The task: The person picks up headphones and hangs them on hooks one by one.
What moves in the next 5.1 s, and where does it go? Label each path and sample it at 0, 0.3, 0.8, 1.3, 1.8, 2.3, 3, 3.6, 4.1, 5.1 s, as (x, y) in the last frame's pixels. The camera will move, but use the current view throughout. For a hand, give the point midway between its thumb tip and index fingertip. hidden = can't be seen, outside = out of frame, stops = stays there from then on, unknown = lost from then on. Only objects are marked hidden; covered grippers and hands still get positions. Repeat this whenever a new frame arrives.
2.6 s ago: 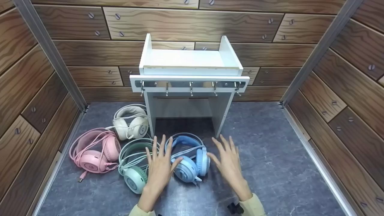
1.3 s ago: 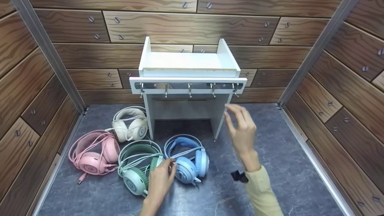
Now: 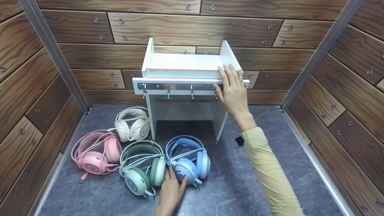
left hand: (185, 173) (185, 173) (185, 168) (187, 169) (187, 167) (187, 168) (191, 168) (191, 170) (189, 170) (187, 170)

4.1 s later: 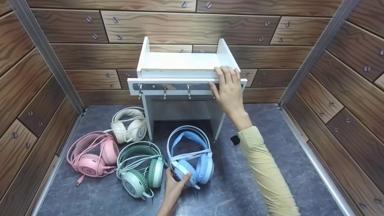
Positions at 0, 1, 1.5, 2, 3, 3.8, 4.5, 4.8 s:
blue headphones: (190, 158) (188, 156) (186, 157) (183, 155) (177, 152) (170, 151) (166, 148) (164, 148)
left hand: (188, 170) (185, 170) (181, 171) (179, 170) (173, 169) (166, 167) (163, 164) (162, 165)

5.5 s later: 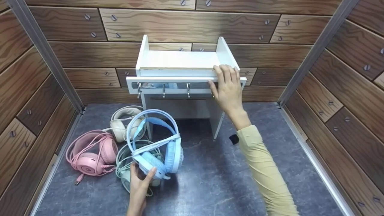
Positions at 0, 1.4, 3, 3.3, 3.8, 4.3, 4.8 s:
blue headphones: (155, 145) (140, 141) (139, 134) (139, 132) (140, 132) (141, 130) (140, 127)
left hand: (154, 163) (139, 162) (139, 156) (139, 155) (139, 154) (142, 152) (142, 149)

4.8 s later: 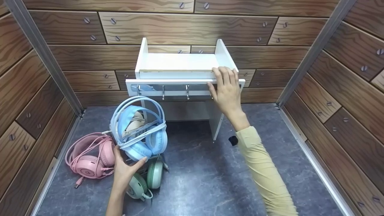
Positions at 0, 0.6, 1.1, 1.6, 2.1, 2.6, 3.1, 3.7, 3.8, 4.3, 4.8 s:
blue headphones: (140, 129) (140, 126) (140, 123) stops
left hand: (142, 151) (142, 145) (136, 141) (131, 135) (130, 142) (131, 150) (128, 162) (124, 173) (124, 174) (131, 175) (135, 176)

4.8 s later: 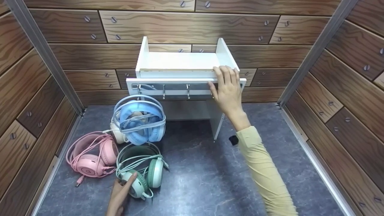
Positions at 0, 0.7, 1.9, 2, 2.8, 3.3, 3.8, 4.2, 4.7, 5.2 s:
green headphones: (140, 169) (144, 173) (152, 172) (154, 172) (167, 174) (171, 173) (172, 172) (173, 172) (172, 169) (168, 166)
left hand: (136, 175) (139, 181) (148, 181) (149, 181) (160, 182) (163, 181) (164, 181) (165, 180) (164, 178) (161, 177)

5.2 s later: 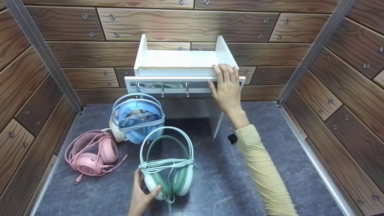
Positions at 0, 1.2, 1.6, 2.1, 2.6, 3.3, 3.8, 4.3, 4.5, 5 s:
green headphones: (167, 164) (159, 155) (159, 151) (158, 145) (158, 141) (160, 134) (161, 131) (162, 129) (162, 129) (162, 126)
left hand: (160, 175) (153, 168) (152, 165) (151, 161) (152, 158) (154, 151) (155, 148) (158, 147) (159, 147) (161, 145)

